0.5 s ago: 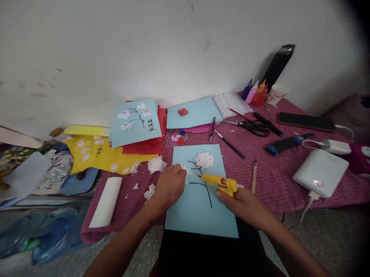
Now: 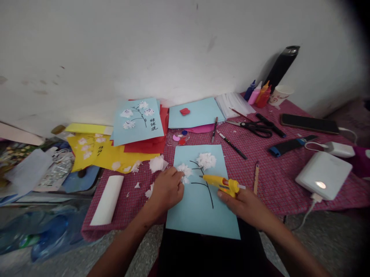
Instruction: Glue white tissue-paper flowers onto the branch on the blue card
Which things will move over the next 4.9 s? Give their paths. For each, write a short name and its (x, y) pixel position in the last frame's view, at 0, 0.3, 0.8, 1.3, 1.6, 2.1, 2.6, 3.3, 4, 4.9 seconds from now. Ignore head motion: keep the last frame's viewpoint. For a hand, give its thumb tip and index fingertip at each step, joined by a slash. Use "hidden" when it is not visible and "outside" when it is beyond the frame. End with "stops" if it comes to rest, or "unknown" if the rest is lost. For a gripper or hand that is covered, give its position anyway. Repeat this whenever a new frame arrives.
yellow hot glue gun: (225, 184) (225, 184) (225, 183) (226, 183) (226, 183) (231, 180) (226, 178) (224, 178) (193, 163) (191, 165)
white tissue-paper petal: hidden hidden hidden hidden hidden hidden hidden (168, 180) (172, 168) (175, 167)
left hand: (178, 182)/(184, 176) (182, 186)/(188, 182) (174, 187)/(180, 184) (179, 184)/(184, 181) (177, 186)/(182, 184) (171, 185)/(177, 181) (169, 185)/(177, 181) (168, 183)/(167, 183) (172, 170)/(173, 169) (173, 168)/(176, 167)
right hand: (219, 192)/(222, 200) (218, 193)/(221, 200) (219, 193)/(225, 202) (219, 193)/(222, 200) (219, 192)/(223, 199) (223, 191)/(232, 199) (219, 189)/(225, 196) (216, 189)/(224, 198) (192, 172)/(205, 177) (190, 172)/(199, 176)

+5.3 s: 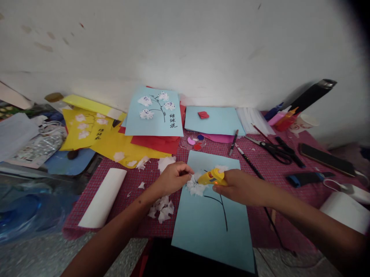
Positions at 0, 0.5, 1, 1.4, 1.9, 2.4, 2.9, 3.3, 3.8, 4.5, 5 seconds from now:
yellow hot glue gun: (213, 177) (216, 178) (227, 181) (239, 188) (241, 191) (240, 193) (238, 194) (238, 196) (239, 197) (242, 197) (244, 198)
white tissue-paper petal: (192, 175) (194, 176) (199, 178) (200, 180) (200, 181) hidden hidden hidden hidden hidden hidden
white tissue-paper petal: hidden hidden hidden hidden hidden hidden (168, 191) (168, 190) (174, 187) (192, 175) (196, 176)
left hand: (189, 176)/(193, 176) (191, 177)/(195, 177) (196, 178)/(200, 179) (199, 178)/(201, 181) (197, 179)/(197, 184) (194, 177)/(201, 173) (170, 196)/(166, 192) (168, 190)/(168, 192) (174, 185)/(173, 191) (190, 175)/(192, 179) (192, 177)/(193, 182)
right hand: (214, 185)/(220, 191) (217, 186)/(223, 192) (225, 190)/(237, 201) (234, 198)/(250, 215) (236, 202)/(247, 217) (235, 204)/(250, 221) (234, 206)/(243, 220) (234, 208)/(245, 222) (235, 209)/(243, 222) (238, 209)/(238, 218) (240, 210)/(235, 214)

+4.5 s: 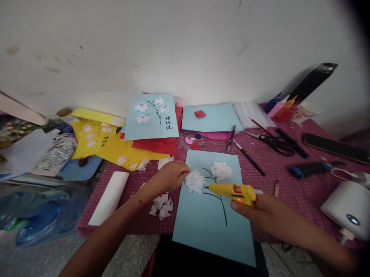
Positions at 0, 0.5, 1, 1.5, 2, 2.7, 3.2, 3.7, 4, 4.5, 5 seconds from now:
yellow hot glue gun: (237, 192) (239, 192) (240, 194) (241, 195) (242, 196) (239, 194) (246, 196) (251, 193) (244, 197) (247, 198) (261, 212)
left hand: (186, 173)/(189, 177) (190, 175)/(191, 180) (189, 176)/(189, 179) (191, 177)/(189, 180) (190, 177)/(189, 177) (167, 185)/(167, 186) (172, 186)/(174, 189) (174, 186)/(177, 188) (167, 185)/(169, 188) (169, 191)/(169, 190) (171, 189)/(170, 194)
right hand: (232, 202)/(234, 212) (234, 204)/(231, 209) (236, 206)/(231, 209) (238, 208)/(234, 211) (238, 209)/(233, 211) (233, 207)/(234, 213) (241, 208)/(240, 213) (242, 203)/(239, 210) (238, 207)/(240, 217) (238, 206)/(239, 215) (248, 219)/(243, 222)

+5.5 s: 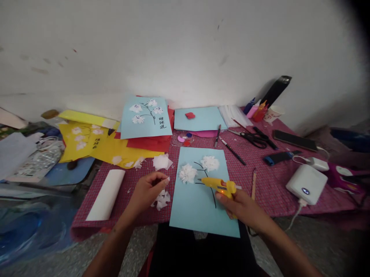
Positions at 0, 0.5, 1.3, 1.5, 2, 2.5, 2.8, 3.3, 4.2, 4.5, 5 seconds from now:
yellow hot glue gun: (222, 185) (215, 183) (223, 183) (216, 181) (213, 181) (212, 180) (211, 179) (239, 184) (247, 186) stops
white tissue-paper petal: (168, 179) (180, 186) (191, 186) (192, 188) (194, 189) (194, 188) (193, 187) (197, 181) hidden hidden hidden
left hand: (168, 180)/(167, 182) (180, 186)/(178, 183) (191, 188)/(192, 188) (191, 189)/(192, 189) (191, 190)/(192, 191) (192, 190)/(192, 190) (191, 190)/(193, 190) (197, 187)/(196, 191) (195, 179)/(194, 183) (195, 178)/(194, 181) (197, 186)/(193, 182)
right hand: (217, 195)/(224, 206) (212, 190)/(213, 196) (221, 191)/(217, 193) (215, 188)/(209, 189) (212, 187)/(213, 194) (211, 187)/(212, 194) (211, 185)/(213, 188) (237, 191)/(244, 207) (244, 194)/(247, 208) (245, 193)/(246, 205) (244, 193)/(249, 209)

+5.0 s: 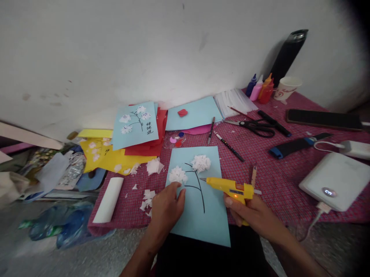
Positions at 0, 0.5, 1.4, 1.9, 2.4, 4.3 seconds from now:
yellow hot glue gun: (235, 189) (234, 188) (235, 189) (235, 183) (233, 181) (239, 186)
left hand: (182, 191)/(180, 186) (184, 184)/(185, 182) (180, 191)/(183, 189) (160, 209)/(165, 203) (154, 181)/(159, 174) unknown
right hand: (227, 199)/(235, 217) (225, 198)/(235, 217) (225, 197)/(232, 212) (223, 191)/(224, 200) (222, 187)/(224, 197) (227, 192)/(228, 201)

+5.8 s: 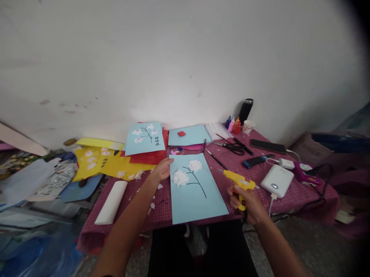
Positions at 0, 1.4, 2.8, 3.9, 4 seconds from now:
left hand: (177, 159)/(179, 158) (176, 161)/(183, 164) (183, 181)/(192, 174) (151, 187)/(156, 180) (147, 190)/(151, 183)

